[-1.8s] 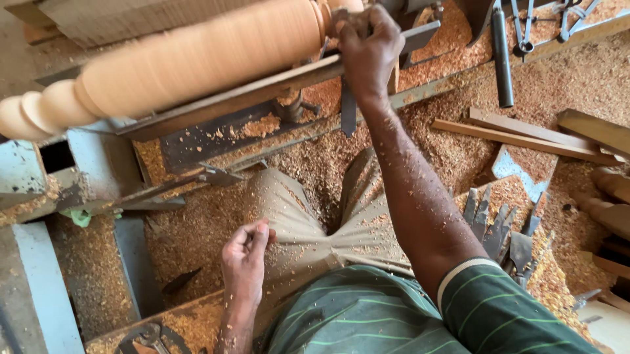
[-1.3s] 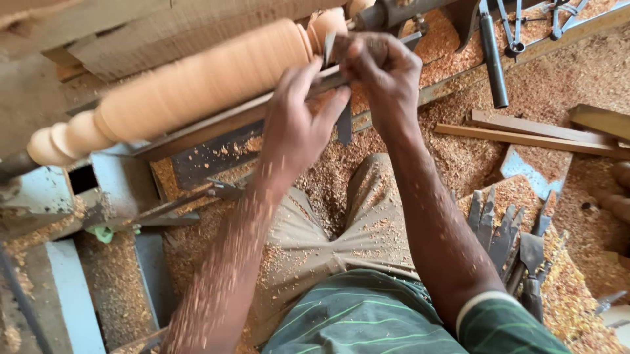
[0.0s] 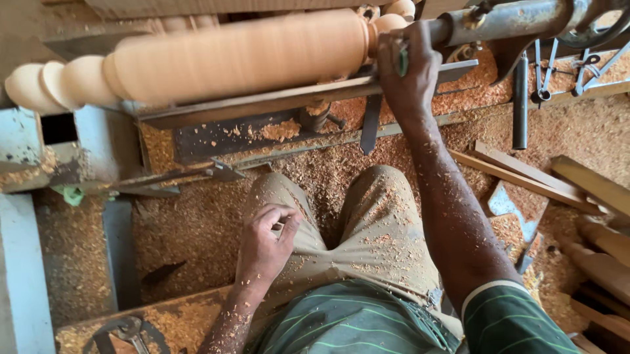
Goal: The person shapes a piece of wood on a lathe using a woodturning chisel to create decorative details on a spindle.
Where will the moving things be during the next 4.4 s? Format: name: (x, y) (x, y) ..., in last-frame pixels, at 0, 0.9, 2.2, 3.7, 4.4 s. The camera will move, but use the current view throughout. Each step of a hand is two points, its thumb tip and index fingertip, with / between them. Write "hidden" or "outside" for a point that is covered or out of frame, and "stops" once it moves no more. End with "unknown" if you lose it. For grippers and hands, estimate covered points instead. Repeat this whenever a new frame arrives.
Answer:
small folded piece of sandpaper: (399, 53) (400, 55) (418, 40) (421, 97) (406, 17)
left hand: (299, 215)/(294, 214) (286, 223)/(281, 222) (290, 224)/(285, 224) (336, 192)/(326, 182) (392, 13)/(405, 19)
right hand: (386, 39)/(396, 36) (382, 46)/(394, 38) (387, 39)/(401, 35) (412, 84)/(390, 88) (413, 39)/(405, 31)

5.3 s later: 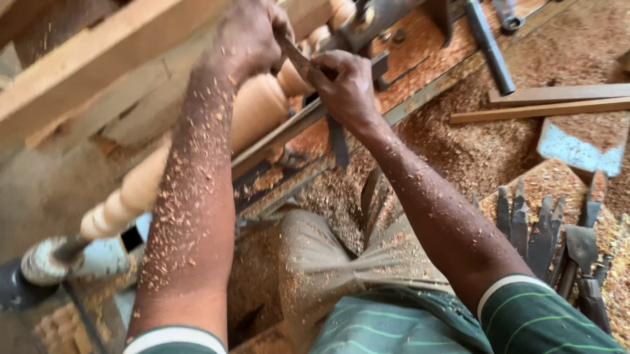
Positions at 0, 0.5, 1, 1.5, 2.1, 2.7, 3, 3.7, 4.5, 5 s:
small folded piece of sandpaper: (295, 56) (283, 78) (285, 71) (289, 76) (288, 76) (289, 89) (297, 73) (283, 91) (286, 84) (288, 85)
left hand: (278, 57)/(291, 47) (274, 73)/(281, 68) (284, 77)/(280, 64) (285, 82)/(282, 61) (286, 82)/(281, 65) (278, 88)/(286, 87) (279, 83)/(286, 82) (276, 81)/(278, 76) (285, 78)/(280, 66) (288, 76)/(278, 62)
right hand: (308, 69)/(310, 66) (288, 83)/(294, 94) (290, 82)/(298, 81) (295, 87)/(305, 85) (294, 86)/(307, 87) (303, 90)/(290, 87) (305, 73)/(307, 76) (295, 82)/(300, 88) (292, 86)/(303, 87) (298, 80)/(303, 87)

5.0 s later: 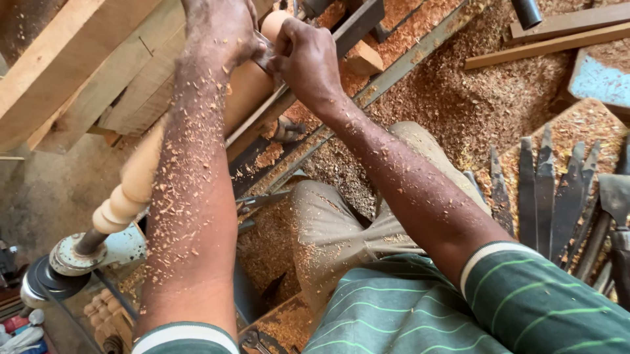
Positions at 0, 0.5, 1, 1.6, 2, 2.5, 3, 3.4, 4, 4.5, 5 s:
small folded piece of sandpaper: (264, 53) (289, 45) (294, 105) (297, 103) (275, 62) (267, 66) (263, 69) (267, 60) (275, 55) (276, 58) (290, 43)
left hand: (262, 42)/(248, 27) (294, 22)/(271, 12) (295, 114)/(287, 101) (291, 114)/(284, 106) (298, 182)/(292, 174) (312, 195)/(309, 189) (316, 195)/(312, 189) (316, 197)/(312, 193) (310, 204)/(308, 200) stops
right hand: (275, 46)/(281, 52) (301, 52)/(297, 57) (304, 114)/(304, 86) (303, 107)/(298, 99) (275, 58)/(274, 57) (283, 72)/(267, 63) (275, 68)/(265, 62) (276, 52)/(269, 50) (282, 53)/(276, 50) (283, 59)/(272, 49) (286, 52)/(287, 35)

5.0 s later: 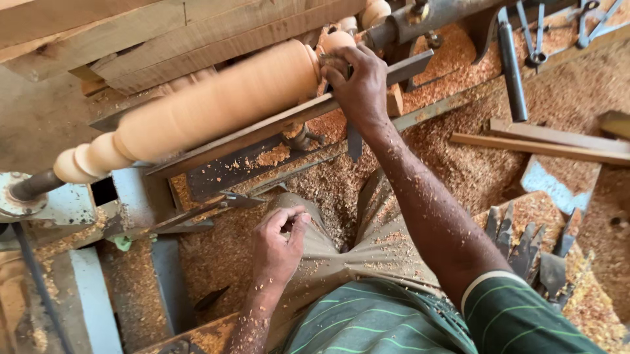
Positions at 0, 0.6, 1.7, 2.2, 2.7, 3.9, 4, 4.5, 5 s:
small folded piece of sandpaper: (333, 61) (341, 56) (354, 50) (373, 31) (352, 54) (350, 33) (353, 30) (348, 49) hidden
left hand: (306, 214)/(302, 210) (297, 221)/(293, 217) (280, 231)/(277, 227) (279, 231)/(278, 228) (303, 220)/(298, 218) (338, 179)/(331, 176) (350, 144)/(339, 143) (349, 46)/(344, 52) (353, 43)/(336, 40)
right hand: (326, 66)/(333, 53) (337, 59)/(343, 50) (351, 50)/(356, 45) (367, 36)/(376, 31) (347, 55)/(355, 50) (353, 21)/(363, 26) (358, 22)/(369, 24) (358, 102)/(374, 55) (344, 108)/(377, 41)

